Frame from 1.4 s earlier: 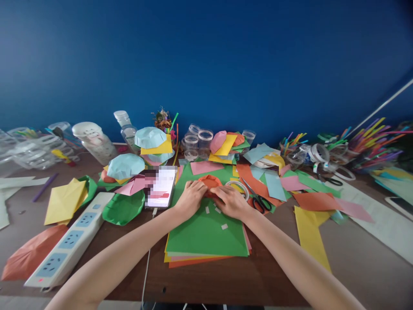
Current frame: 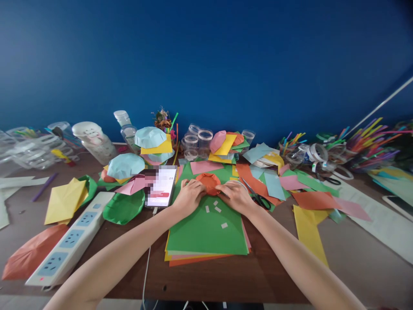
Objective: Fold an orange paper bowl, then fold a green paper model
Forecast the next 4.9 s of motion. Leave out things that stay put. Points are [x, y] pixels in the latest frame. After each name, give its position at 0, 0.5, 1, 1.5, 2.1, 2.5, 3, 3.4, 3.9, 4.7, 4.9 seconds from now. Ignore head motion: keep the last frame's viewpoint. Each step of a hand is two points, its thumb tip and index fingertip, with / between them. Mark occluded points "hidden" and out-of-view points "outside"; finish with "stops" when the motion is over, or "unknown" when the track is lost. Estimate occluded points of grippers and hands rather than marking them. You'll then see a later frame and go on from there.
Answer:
orange paper bowl: [208, 183] [208, 183] [209, 184] [212, 185] [211, 187] [211, 188] [211, 191] stops
left hand: [204, 191]/[205, 194] [210, 196]/[212, 194] [207, 193]/[210, 196] [210, 196]/[210, 197] [197, 181]/[196, 183] [201, 187]/[197, 189] [200, 186]/[200, 188] stops
right hand: [219, 193]/[215, 188] [217, 195]/[211, 189] [218, 196]/[214, 189] [217, 196]/[210, 191] [224, 186]/[223, 179] [223, 187]/[220, 178] [224, 181]/[222, 177] [222, 183]/[222, 178] [224, 186]/[223, 179] stops

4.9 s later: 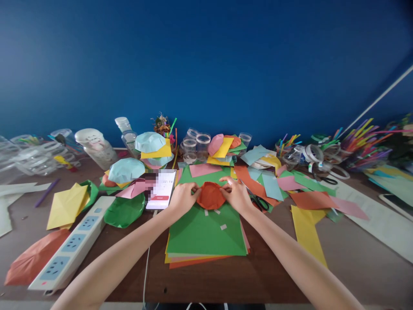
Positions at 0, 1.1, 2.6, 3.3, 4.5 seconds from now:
orange paper bowl: [211, 195] [211, 206] [212, 205] [211, 204] [208, 202]
left hand: [200, 189]/[200, 191] [204, 194]/[209, 191] [213, 224]/[213, 185] [213, 219]/[211, 181] [208, 218]/[211, 187]
right hand: [222, 189]/[219, 182] [217, 194]/[212, 185] [225, 186]/[223, 181] [222, 191]/[215, 184] [215, 196]/[212, 187]

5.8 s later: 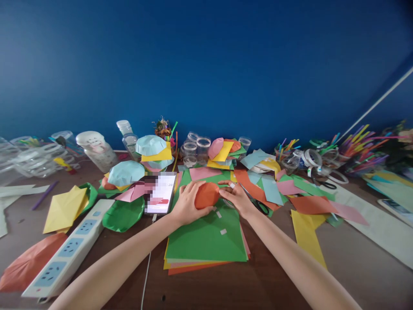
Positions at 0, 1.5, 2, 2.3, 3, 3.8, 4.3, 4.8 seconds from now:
orange paper bowl: [207, 195] [215, 189] [215, 188] [216, 189] [213, 188] [212, 189] [231, 176] [237, 179]
left hand: [213, 207]/[207, 183] [208, 198]/[211, 193] [206, 196]/[210, 190] [206, 196]/[211, 191] [209, 196]/[211, 191] [207, 195]/[210, 189] [199, 190]/[204, 186] [202, 197]/[208, 192]
right hand: [220, 191]/[219, 184] [212, 196]/[218, 190] [212, 195]/[219, 188] [211, 196]/[217, 190] [211, 198]/[215, 194] [216, 193]/[219, 189] [243, 176]/[245, 172] [248, 176]/[249, 172]

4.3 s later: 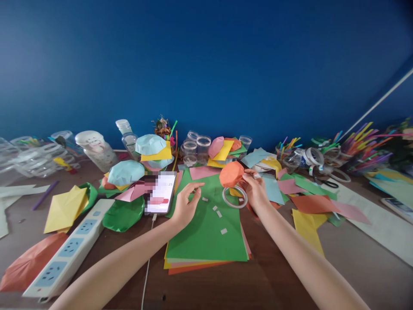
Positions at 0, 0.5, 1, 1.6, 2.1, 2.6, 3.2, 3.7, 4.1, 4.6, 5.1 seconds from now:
orange paper bowl: [232, 175] [237, 179] [241, 177] [237, 177] stops
green paper sheet: hidden hidden hidden hidden [206, 193] [209, 191] [212, 187] [209, 179] [220, 185] [206, 214] [227, 196]
left hand: [200, 189]/[205, 185] [202, 197]/[208, 192] [202, 198]/[208, 193] [205, 200]/[208, 192] [205, 224]/[206, 191] [205, 201]/[205, 187] [201, 185]/[205, 173] [184, 170]/[191, 165] [194, 183]/[193, 181] [197, 190]/[195, 193] [202, 190]/[202, 174]
right hand: [243, 175]/[246, 171] [248, 175]/[250, 171] [247, 174]/[252, 168] [235, 181]/[236, 172] [214, 205]/[209, 198] [224, 193]/[222, 187] [239, 177]/[238, 176] [234, 180]/[237, 177] [260, 178]/[247, 180] [223, 187]/[223, 181] [244, 175]/[247, 170]

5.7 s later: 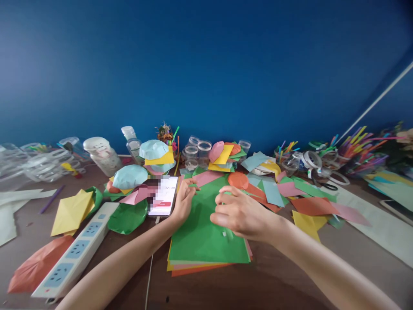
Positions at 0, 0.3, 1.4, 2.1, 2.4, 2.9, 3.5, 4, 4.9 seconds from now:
green paper sheet: [214, 207] [225, 229] [225, 232] [222, 236] [222, 236] [222, 235] [215, 212] [215, 220] [214, 235]
left hand: [195, 187]/[197, 183] [199, 190]/[201, 188] [213, 216]/[211, 209] [203, 201]/[207, 195] [209, 210]/[211, 197] [208, 211]/[209, 189] [204, 196]/[194, 182] [212, 204]/[207, 195] [215, 210]/[202, 214]
right hand: [223, 212]/[218, 224] [205, 242]/[210, 251] [239, 199]/[237, 189] [214, 232]/[206, 229] [209, 242]/[203, 236] [215, 202]/[212, 195] [213, 193]/[214, 184] [217, 185]/[219, 182] [221, 182]/[224, 179]

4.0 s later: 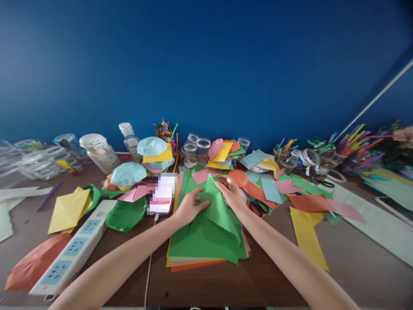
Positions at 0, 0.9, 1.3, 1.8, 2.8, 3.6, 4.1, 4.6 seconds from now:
green paper sheet: [214, 217] [213, 232] [214, 233] [212, 233] [213, 221] stops
left hand: [211, 201]/[207, 192] [214, 208]/[201, 212] [214, 207]/[203, 211] [213, 207]/[200, 210] [212, 206]/[203, 206] [210, 204]/[205, 205] stops
right hand: [216, 183]/[218, 179] [221, 179]/[224, 177] [221, 181]/[220, 178] [222, 180]/[225, 176] [225, 178]/[229, 174] [228, 176]/[231, 174] stops

